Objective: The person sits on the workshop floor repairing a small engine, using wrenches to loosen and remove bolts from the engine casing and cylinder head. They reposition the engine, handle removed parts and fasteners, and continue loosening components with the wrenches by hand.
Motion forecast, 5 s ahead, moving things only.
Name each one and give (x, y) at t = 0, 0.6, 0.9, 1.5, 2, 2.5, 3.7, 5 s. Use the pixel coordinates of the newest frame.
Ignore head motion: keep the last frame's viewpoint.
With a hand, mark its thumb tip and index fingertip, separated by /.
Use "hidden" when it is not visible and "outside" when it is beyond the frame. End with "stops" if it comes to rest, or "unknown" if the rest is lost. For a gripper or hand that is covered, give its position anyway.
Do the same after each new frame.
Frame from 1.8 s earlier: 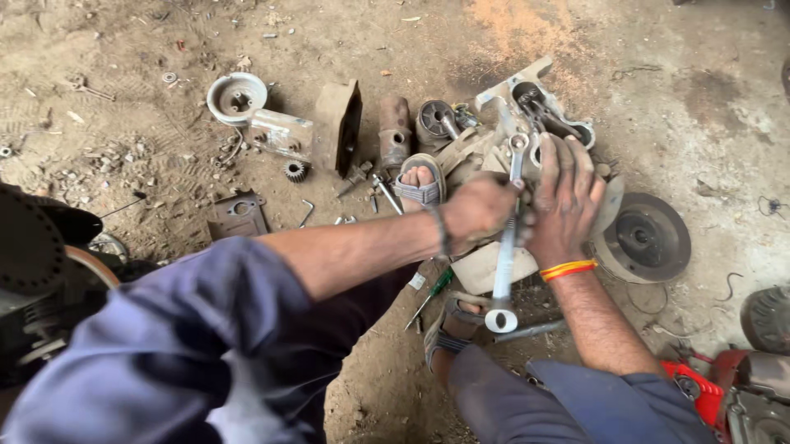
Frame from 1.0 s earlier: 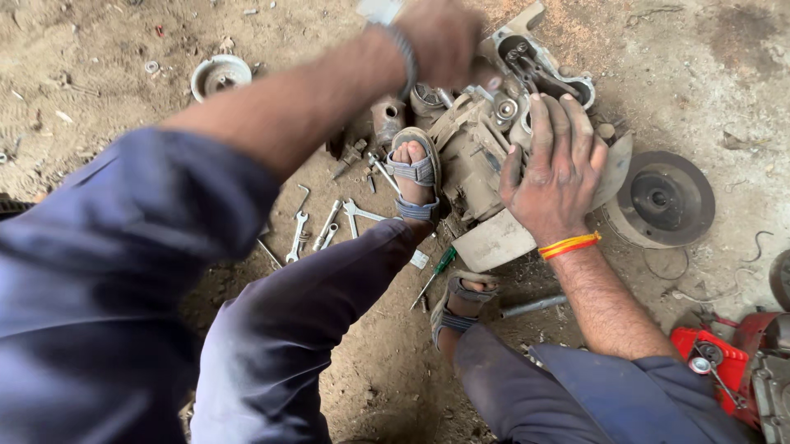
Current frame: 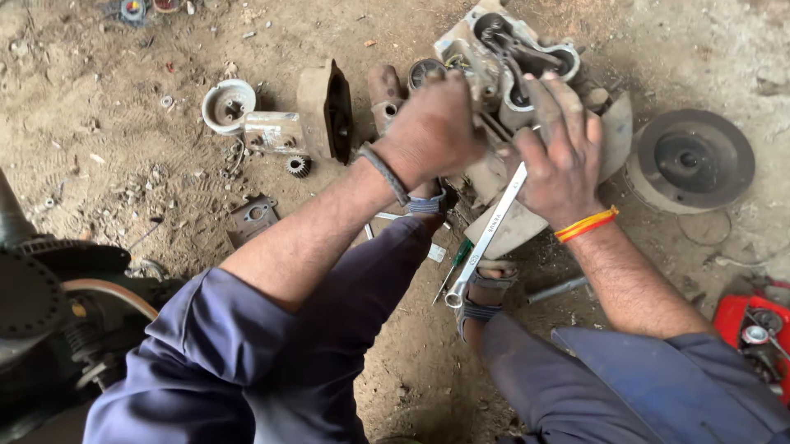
left hand: (479, 140)/(451, 93) (470, 101)/(465, 80) (451, 108)/(460, 73) (471, 103)/(470, 80) (472, 105)/(465, 86) (474, 101)/(471, 89) (488, 101)/(465, 86) (484, 97)/(468, 81)
right hand: (507, 139)/(527, 144) (488, 149)/(524, 152) (488, 149)/(524, 152) (489, 147)/(524, 151) (494, 148)/(528, 151) (496, 147)/(529, 152) (505, 154)/(528, 150) (504, 153)/(528, 150)

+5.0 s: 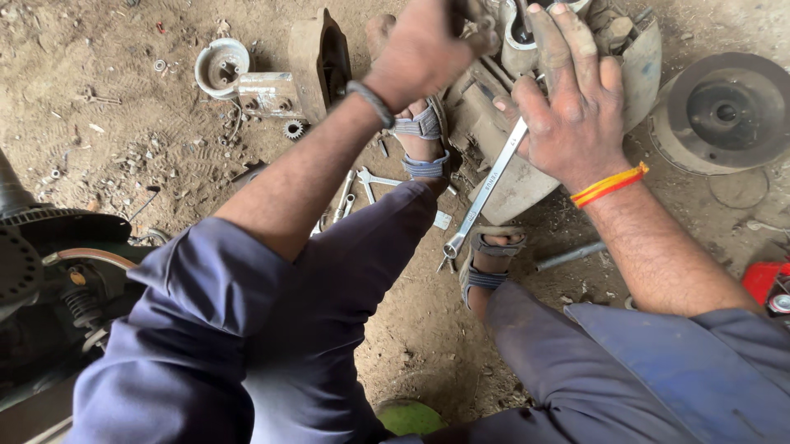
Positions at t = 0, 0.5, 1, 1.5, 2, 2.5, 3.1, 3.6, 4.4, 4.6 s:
long silver ring wrench: (501, 163) (498, 156) (508, 156) (529, 171) (717, 125) (523, 166) (461, 106) (400, 22) (704, 208) (713, 239)
dusty small engine: (509, 89) (509, 89) (509, 89) (509, 89) (509, 89) (509, 89) (509, 89) (509, 89) (540, 130) (541, 124)
left hand: (489, 40)/(471, 22) (424, 64)/(424, 60) (472, 141)/(480, 132) (432, 139)/(435, 121) (365, 142)/(368, 136) (475, 125)/(479, 146) (458, 101)/(433, 147) outside (538, 104)/(539, 89) (549, 101)/(547, 85)
right hand: (511, 106)/(538, 101) (511, 87)/(538, 73) (525, 94)/(544, 77) (522, 103)/(560, 91) (683, 81)/(665, 142) (591, 139)/(579, 90) (642, 143)/(688, 90) (710, 72)/(733, 67) outside/(744, 185) outside/(748, 206)

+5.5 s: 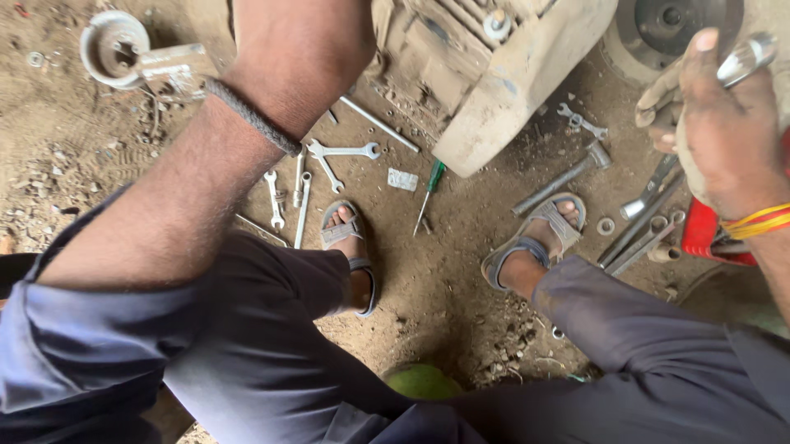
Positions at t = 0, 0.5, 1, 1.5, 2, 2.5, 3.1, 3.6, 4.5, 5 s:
long silver ring wrench: (691, 133) (689, 77) (622, 34) (587, 102) (555, 162) (612, 59) (550, 19) (556, 28) outside outside
dusty small engine: (481, 49) (473, 9) (508, 30) (509, 25) (428, 44) (412, 30) (403, 57) (397, 53) (378, 42) (376, 39)
left hand: (360, 11)/(357, 12) outside outside outside outside (288, 10)/(314, 28) (314, 67)/(341, 77) (294, 40)/(313, 49) outside/(269, 4) outside
right hand: (703, 31)/(670, 95) outside/(666, 33) (588, 10)/(581, 19) (573, 9)/(572, 18) (538, 117)/(534, 132) (620, 1)/(585, 24) outside/(529, 8) (519, 5)/(527, 16) outside outside

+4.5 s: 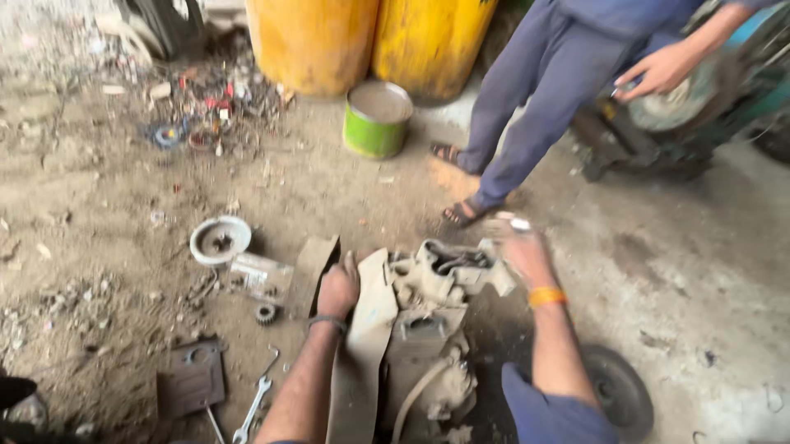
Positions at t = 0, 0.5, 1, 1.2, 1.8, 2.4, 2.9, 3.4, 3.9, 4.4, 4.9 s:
long silver ring wrench: (521, 227) (482, 222) (630, 302) (685, 339) (596, 280) (610, 381) (437, 292) (433, 258) (432, 250) (429, 258) (425, 245)
dusty small engine: (413, 333) (412, 332) (487, 357) (511, 373) (476, 355) (469, 367) stops
left hand: (353, 249)/(348, 273) (357, 254)/(352, 262) (461, 278)/(453, 277) (498, 286)/(489, 290) (411, 328)/(403, 317) (545, 396)/(526, 366) (443, 289)/(419, 292) (432, 258)/(401, 254) (446, 257)/(405, 244) (440, 253)/(409, 247) (428, 243)/(397, 217)
right hand: (499, 228)/(489, 223) (460, 226)/(467, 229) (593, 301)/(595, 300) (641, 320)/(649, 335) (587, 268)/(599, 282) (697, 336)/(619, 336) (601, 273)/(594, 273) (524, 292)/(545, 281) (497, 306)/(553, 286) (491, 309)/(549, 283) (481, 291)/(534, 258)

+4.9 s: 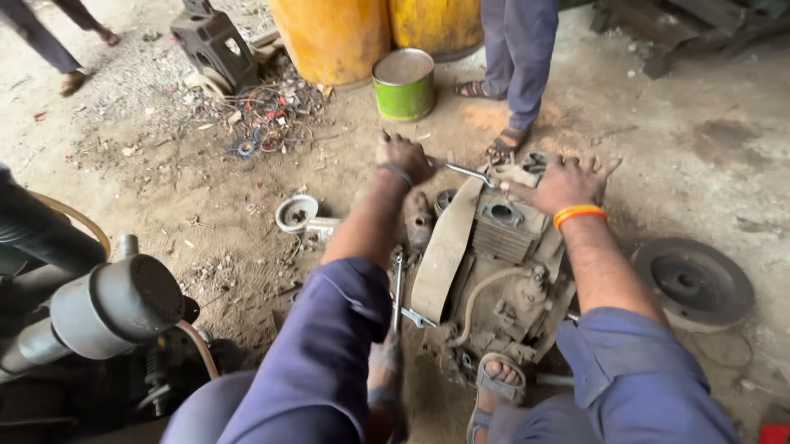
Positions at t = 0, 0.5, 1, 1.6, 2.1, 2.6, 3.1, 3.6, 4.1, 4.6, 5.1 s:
long silver ring wrench: (447, 166) (438, 162) (444, 162) (426, 166) (419, 167) (419, 174) (411, 185) (418, 195) (432, 146) (433, 152) (441, 166)
left hand: (447, 161)/(419, 149) (380, 108)/(394, 118) (379, 117)/(394, 125) (358, 125)/(375, 135) (347, 128)/(365, 141) (336, 138)/(358, 145) (341, 163)/(364, 169) (441, 196)/(437, 196) (478, 182)/(458, 166) (472, 193)/(452, 175) (440, 148)/(423, 145)
right hand: (501, 190)/(553, 151) (528, 170)/(569, 163) (542, 158)/(564, 172) (525, 161)/(546, 168) (517, 159)/(540, 168) (512, 159)/(535, 165) (514, 158)/(538, 165) (512, 166)/(534, 170) (504, 168)/(529, 174) (506, 168)/(533, 175) (516, 167)/(540, 171)

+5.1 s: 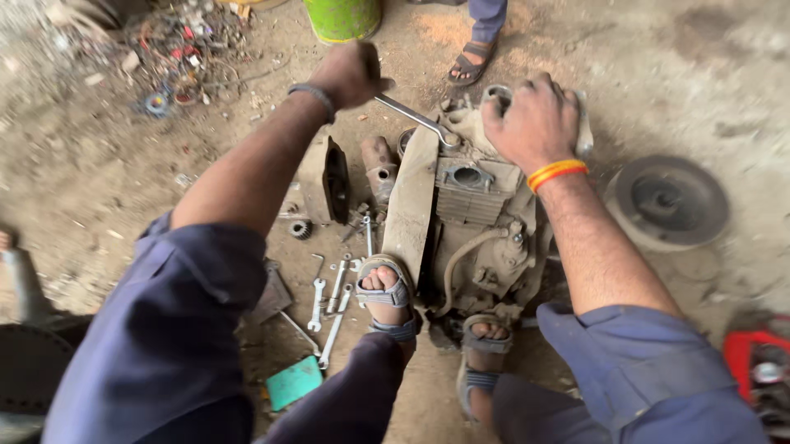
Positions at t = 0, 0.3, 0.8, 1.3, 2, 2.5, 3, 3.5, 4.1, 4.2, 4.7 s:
long silver ring wrench: (397, 107) (406, 97) (391, 86) (390, 103) (380, 107) (382, 151) (400, 133) (411, 102) (428, 82) (431, 88) (445, 94)
left hand: (393, 84)/(370, 81) (370, 55)/(357, 63) (341, 64)/(326, 60) (312, 12)/(324, 47) (292, 47)/(301, 68) (300, 129)/(324, 143) (435, 111)/(405, 122) (456, 108)/(435, 110) (475, 100)/(453, 99) (471, 102)/(453, 103) (366, 8)/(380, 36)
right hand: (492, 101)/(520, 102) (506, 93)/(536, 89) (493, 84)/(529, 73) (476, 117)/(530, 93) (472, 105)/(520, 100) (465, 103)/(513, 93) (467, 115)/(522, 99) (486, 114)/(512, 74) (472, 140)/(477, 124) (473, 144)/(479, 130) (498, 106)/(530, 78)

